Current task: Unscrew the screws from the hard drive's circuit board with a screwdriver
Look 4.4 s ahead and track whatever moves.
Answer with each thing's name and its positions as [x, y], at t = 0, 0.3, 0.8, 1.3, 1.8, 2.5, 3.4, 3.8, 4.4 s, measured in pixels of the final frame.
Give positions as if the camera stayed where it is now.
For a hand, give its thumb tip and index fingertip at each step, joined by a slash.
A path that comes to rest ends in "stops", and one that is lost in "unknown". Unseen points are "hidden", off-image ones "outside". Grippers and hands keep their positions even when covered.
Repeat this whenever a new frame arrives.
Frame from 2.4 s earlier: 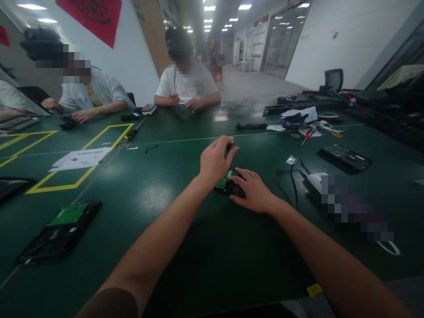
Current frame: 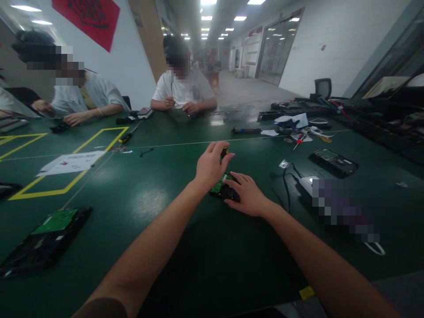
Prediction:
left hand: [231, 154]/[230, 145] [225, 150]/[229, 143] [231, 152]/[231, 145] [230, 151]/[230, 147] [235, 152]/[232, 147] [227, 147]/[231, 148] [227, 146]/[227, 148] [221, 145]/[226, 144] [229, 148]/[233, 147]

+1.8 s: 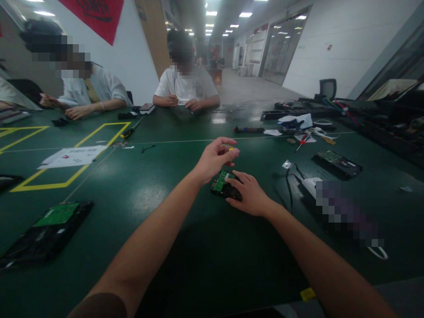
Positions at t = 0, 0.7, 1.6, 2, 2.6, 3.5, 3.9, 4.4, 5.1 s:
left hand: [239, 152]/[236, 146] [231, 146]/[236, 146] [231, 145]/[231, 147] [225, 143]/[230, 143] [234, 147]/[237, 146] [228, 142]/[231, 146] [233, 146]/[233, 148] [234, 145]/[232, 147] [229, 143]/[232, 142]

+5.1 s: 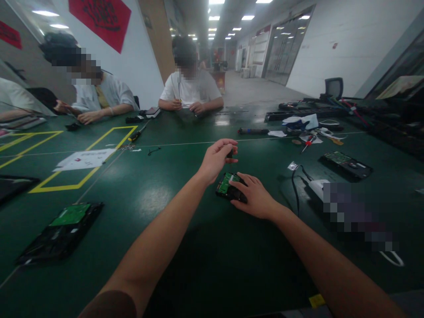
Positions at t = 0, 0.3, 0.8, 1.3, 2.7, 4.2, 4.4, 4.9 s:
left hand: [233, 144]/[237, 144] [236, 146]/[239, 146] [235, 146]/[237, 145] [239, 150]/[244, 146] [234, 146]/[239, 142] [235, 146]/[239, 146] [239, 149]/[237, 149] [240, 150]/[245, 151]

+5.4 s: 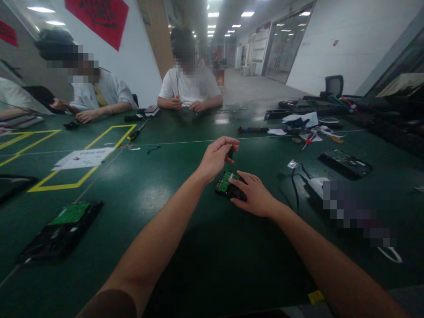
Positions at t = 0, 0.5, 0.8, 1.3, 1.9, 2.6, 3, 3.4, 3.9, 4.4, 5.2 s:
left hand: [232, 144]/[239, 143] [238, 146]/[237, 147] [236, 145]/[239, 143] [234, 145]/[239, 145] [237, 144]/[236, 148] [233, 143]/[237, 144] [239, 149]/[240, 147] [239, 151]/[243, 147] [234, 146]/[238, 144] [236, 144]/[239, 143] [239, 147]/[239, 149]

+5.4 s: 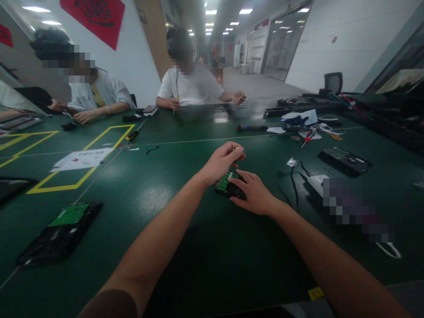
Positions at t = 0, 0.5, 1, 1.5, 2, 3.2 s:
yellow and black screwdriver: [236, 162] [236, 157] [236, 153] [232, 151] [230, 152] [226, 150]
left hand: [243, 148]/[244, 152] [252, 158]/[256, 159] [238, 144]/[243, 145] [232, 139]/[237, 141] [231, 139]/[235, 142] [226, 137]/[230, 140]

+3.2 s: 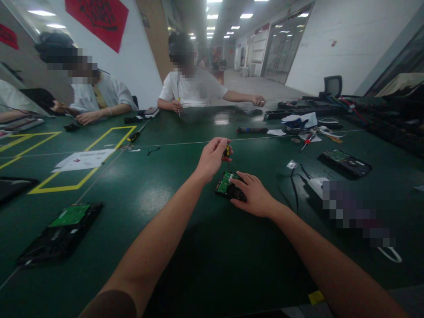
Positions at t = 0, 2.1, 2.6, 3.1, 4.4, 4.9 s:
yellow and black screwdriver: [227, 152] hidden hidden [228, 145] [238, 168] [279, 161]

